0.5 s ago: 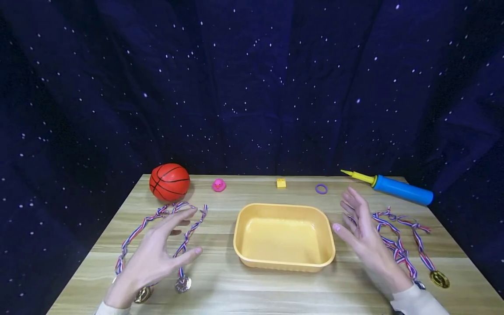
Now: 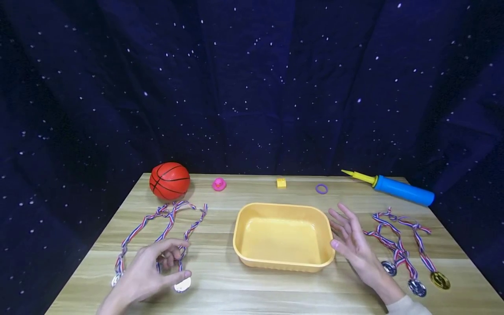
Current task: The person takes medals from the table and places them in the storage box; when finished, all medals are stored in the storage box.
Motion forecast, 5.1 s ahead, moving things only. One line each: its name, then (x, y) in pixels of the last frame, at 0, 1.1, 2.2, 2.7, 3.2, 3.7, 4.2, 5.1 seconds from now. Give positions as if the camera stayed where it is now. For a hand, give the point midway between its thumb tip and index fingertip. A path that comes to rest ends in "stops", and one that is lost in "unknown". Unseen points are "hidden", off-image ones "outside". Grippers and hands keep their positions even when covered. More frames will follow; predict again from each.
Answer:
silver medal with striped ribbon: (183, 283) (182, 279) (187, 258) (192, 253) (193, 241) (194, 214) (200, 188) (240, 166)
left hand: (188, 259) (184, 279) (186, 259) (189, 251) (189, 236) (189, 210) (195, 186) (234, 164)
right hand: (329, 220) (320, 229) stops

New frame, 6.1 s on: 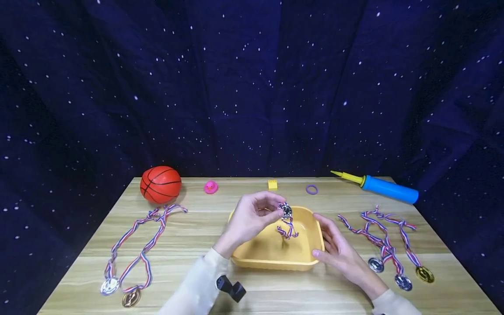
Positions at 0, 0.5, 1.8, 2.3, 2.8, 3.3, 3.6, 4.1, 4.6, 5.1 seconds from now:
silver medal with striped ribbon: (285, 211) (293, 229) (291, 248) stops
left hand: (279, 206) (285, 227) (287, 235) (278, 207) (226, 191) (186, 207) (166, 223) (151, 255) (141, 274) (140, 288)

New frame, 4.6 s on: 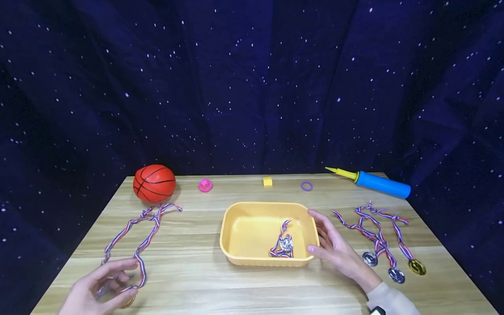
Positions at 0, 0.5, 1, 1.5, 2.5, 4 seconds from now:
bronze medal with striped ribbon: (126, 299) (126, 299) (131, 296) (132, 295) (145, 257) (192, 212)
left hand: (135, 275) (134, 289) (135, 291) (137, 289) (146, 257) (192, 207)

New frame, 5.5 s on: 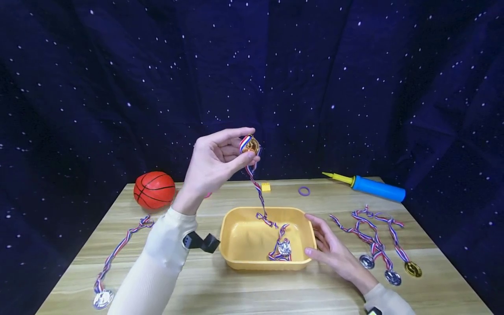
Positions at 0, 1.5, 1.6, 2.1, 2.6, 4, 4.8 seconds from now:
bronze medal with striped ribbon: (250, 146) (266, 219) (267, 220) (269, 236) (268, 248) stops
left hand: (250, 146) (263, 213) (263, 215) (265, 229) (265, 239) (244, 193) (166, 210)

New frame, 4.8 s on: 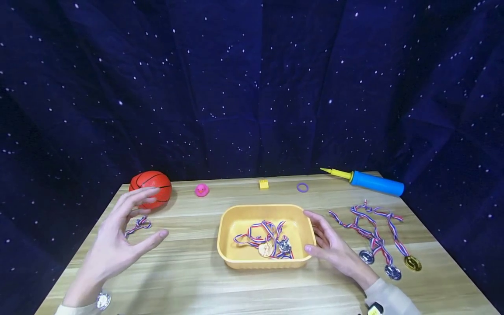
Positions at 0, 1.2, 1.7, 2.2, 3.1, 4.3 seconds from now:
silver medal with striped ribbon: (102, 301) (102, 301) (102, 301) (105, 299) (111, 295) (122, 260)
left hand: (161, 211) (118, 273) (116, 291) (114, 294) (120, 290) (126, 259)

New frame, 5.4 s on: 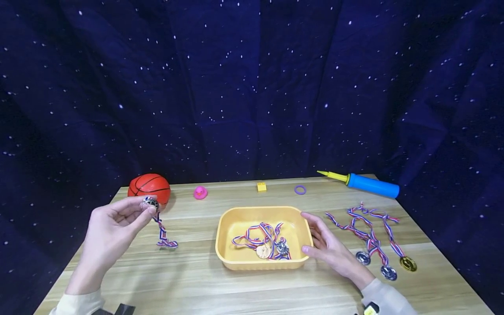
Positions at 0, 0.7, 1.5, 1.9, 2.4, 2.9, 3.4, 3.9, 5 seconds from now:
silver medal with striped ribbon: (150, 204) (174, 170) (214, 164) (227, 178) (236, 213) (243, 230) (248, 241) (248, 260) (248, 260)
left hand: (153, 206) (176, 173) (215, 165) (229, 178) (238, 212) (240, 225) (246, 237) (241, 230) (224, 232)

